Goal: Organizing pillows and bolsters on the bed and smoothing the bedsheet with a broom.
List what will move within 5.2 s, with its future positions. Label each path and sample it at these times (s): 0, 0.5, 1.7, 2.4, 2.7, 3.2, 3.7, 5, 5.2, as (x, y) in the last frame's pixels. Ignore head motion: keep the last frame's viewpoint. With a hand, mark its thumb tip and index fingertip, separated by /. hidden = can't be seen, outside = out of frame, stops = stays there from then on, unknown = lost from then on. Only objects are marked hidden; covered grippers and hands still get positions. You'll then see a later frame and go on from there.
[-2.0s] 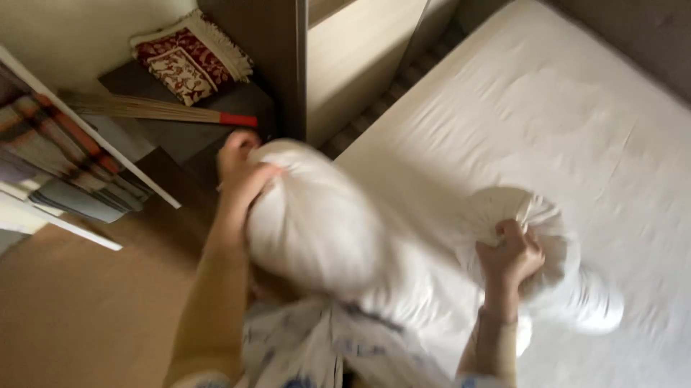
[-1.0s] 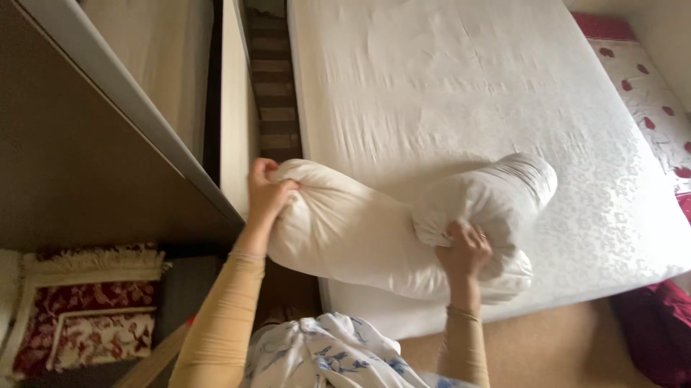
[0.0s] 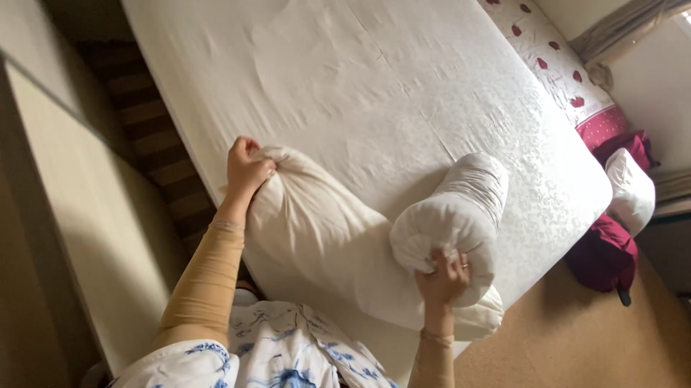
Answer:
large cream bolster: (356, 253) (310, 195) (256, 62) outside outside outside outside outside outside
slim white bolster: (456, 221) (421, 197) (375, 83) (375, 83) (375, 83) (375, 83) (375, 83) (320, 81) (315, 78)
left hand: (271, 162)/(258, 149) (251, 114)/(247, 109) (202, 21)/outside outside outside outside outside (229, 20)/(229, 22) outside
right hand: (430, 260)/(433, 254) (349, 187)/(350, 174) (275, 122)/(266, 135) (250, 6)/(258, 6) outside outside outside (199, 50)/(199, 57) (198, 47)/(202, 55)

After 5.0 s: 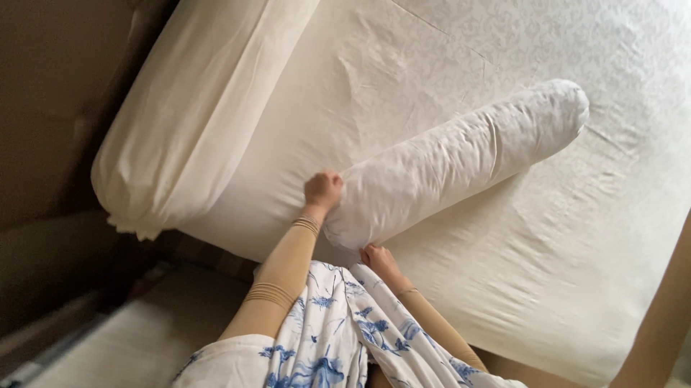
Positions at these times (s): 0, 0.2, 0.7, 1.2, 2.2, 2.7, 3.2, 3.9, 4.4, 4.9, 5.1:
large cream bolster: (205, 97) (205, 97) (205, 97) (205, 97) (205, 97) (205, 97) outside (193, 63) (192, 106) (197, 90) (197, 90)
slim white bolster: (459, 162) (451, 161) (463, 156) (456, 158) outside outside outside outside stops
left hand: (339, 179)/(337, 178) (274, 192)/(272, 194) (210, 263)/(188, 266) (346, 205)/(328, 179) (295, 12)/outside (299, 18)/outside (251, 27)/(250, 26) (142, 179)/(110, 190) (117, 223)/(106, 234) (149, 178)/(124, 203) (257, 172)/(219, 156)
right hand: (360, 250)/(365, 256) (356, 247)/(363, 249) (310, 222)/(315, 201) (384, 212)/(364, 208) outside outside outside (244, 148)/(243, 155) (216, 199)/(227, 180) (280, 220)/(292, 201) (309, 226)/(324, 207)

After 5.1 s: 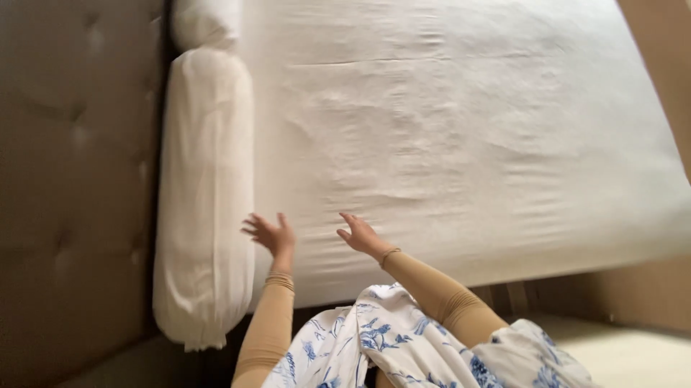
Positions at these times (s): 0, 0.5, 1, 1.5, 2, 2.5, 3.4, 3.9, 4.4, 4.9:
left hand: (277, 213)/(244, 217) (448, 225)/(437, 196) (598, 221)/(600, 191) (623, 209)/(632, 179) outside outside outside outside outside outside
right hand: (338, 231)/(341, 211) (469, 213)/(478, 192) (596, 220)/(606, 200) (625, 218)/(637, 200) outside outside outside outside outside outside

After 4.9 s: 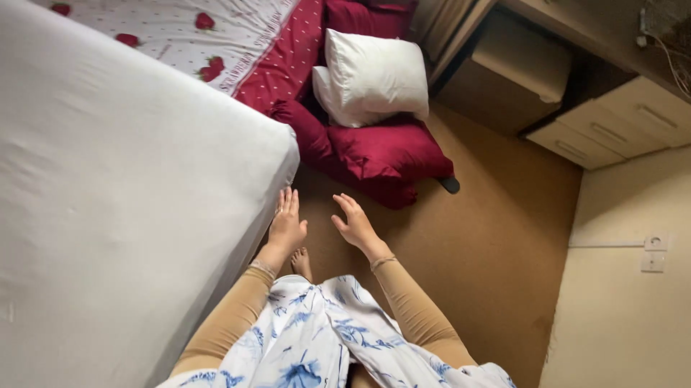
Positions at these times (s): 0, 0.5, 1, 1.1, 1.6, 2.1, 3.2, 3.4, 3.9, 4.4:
smooth white pillow: (378, 75) (378, 75) (378, 75) (378, 75) (381, 75) outside outside outside (66, 336) (106, 317)
left hand: (306, 223)/(293, 191) (332, 147)/(322, 122) (340, 139)/(326, 124) (341, 145)/(326, 132) (337, 143)/(321, 137) (311, 120)/(291, 120) outside outside outside outside
right hand: (333, 217)/(335, 194) (345, 135)/(345, 126) (344, 122)/(340, 120) (343, 117)/(336, 114) (360, 96)/(356, 97) outside outside (118, 155)/(121, 160) (65, 297)/(37, 278) (95, 253)/(93, 230)

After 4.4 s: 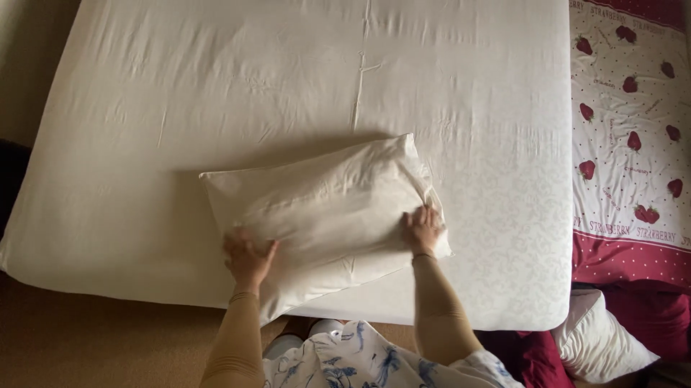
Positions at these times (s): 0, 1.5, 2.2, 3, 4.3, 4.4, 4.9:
smooth white pillow: (329, 221) (46, 304) outside (26, 111) outside outside outside
left hand: (276, 242)/(237, 230) outside outside outside outside outside outside
right hand: (399, 213)/(414, 202) (13, 300)/outside outside outside outside outside outside

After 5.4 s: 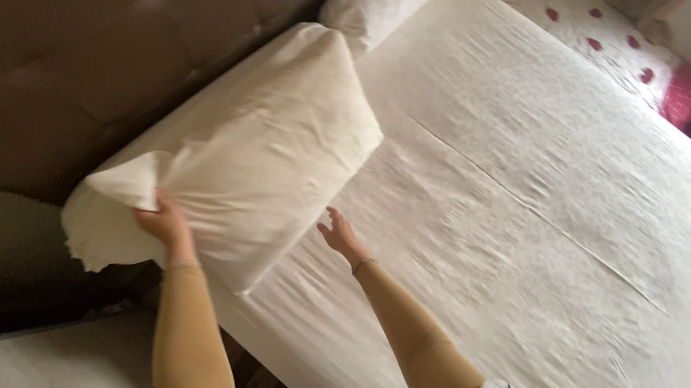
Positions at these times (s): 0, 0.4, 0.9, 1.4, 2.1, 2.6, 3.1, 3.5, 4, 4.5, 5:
smooth white pillow: (265, 162) (286, 154) (286, 154) (286, 154) hidden hidden hidden hidden hidden hidden hidden
left hand: (157, 187)/(147, 186) (321, 245)/(294, 234) outside outside outside outside outside outside outside outside outside
right hand: (317, 225)/(329, 207) (388, 270)/(397, 248) outside outside outside outside outside outside outside outside outside

